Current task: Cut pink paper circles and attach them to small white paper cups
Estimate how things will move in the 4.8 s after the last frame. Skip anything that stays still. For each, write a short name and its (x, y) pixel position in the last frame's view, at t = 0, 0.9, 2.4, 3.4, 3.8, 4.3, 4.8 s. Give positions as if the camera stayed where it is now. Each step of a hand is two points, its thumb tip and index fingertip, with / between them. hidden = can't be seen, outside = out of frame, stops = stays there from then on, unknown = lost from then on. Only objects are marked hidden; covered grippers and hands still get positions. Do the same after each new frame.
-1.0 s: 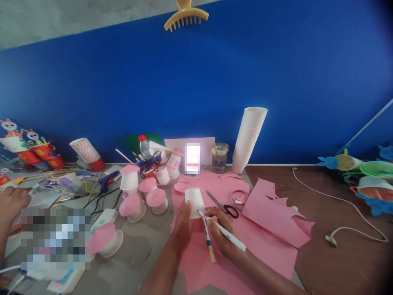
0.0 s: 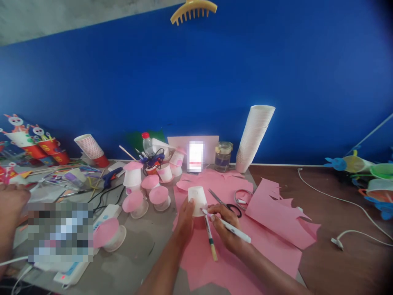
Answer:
white marker with pink tip: (228, 226) (228, 225) (229, 218) stops

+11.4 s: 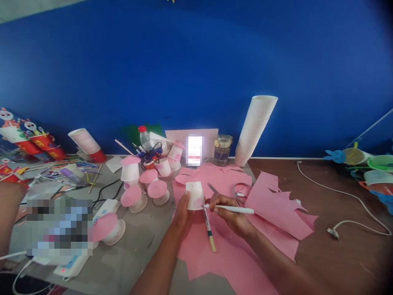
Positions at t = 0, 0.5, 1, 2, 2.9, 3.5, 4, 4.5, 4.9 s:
white marker with pink tip: (229, 209) (229, 212) (228, 202) (224, 199) (225, 198) stops

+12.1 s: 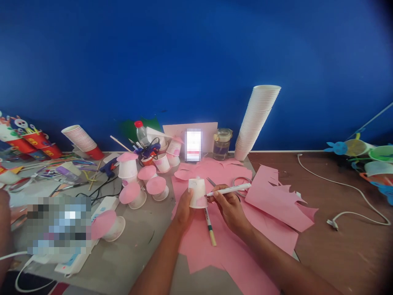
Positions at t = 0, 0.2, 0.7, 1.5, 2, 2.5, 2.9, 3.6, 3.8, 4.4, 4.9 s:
small white paper cup: (197, 193) (197, 193) (197, 192) (197, 193) (196, 193) (196, 192) (196, 193) (195, 191) (191, 188) (189, 188) (188, 188)
white marker with pink tip: (228, 190) (228, 190) (226, 193) (226, 191) (226, 192) (226, 193) (226, 192) (228, 188) (242, 188) (215, 218) (213, 222)
left hand: (192, 187)/(201, 190) (192, 187)/(201, 191) (191, 186)/(202, 189) (191, 186)/(203, 190) (191, 186)/(203, 191) (190, 186)/(202, 190) (191, 186)/(201, 189) (188, 185)/(198, 186) (182, 183)/(195, 183) (179, 184)/(195, 186) (178, 184)/(195, 185)
right hand: (214, 191)/(212, 194) (213, 192)/(212, 195) (212, 195)/(212, 199) (212, 194)/(211, 198) (212, 193)/(211, 197) (212, 195)/(210, 197) (211, 195)/(210, 197) (216, 189)/(216, 192) (224, 183)/(220, 179) (207, 210)/(205, 198) (206, 212)/(204, 203)

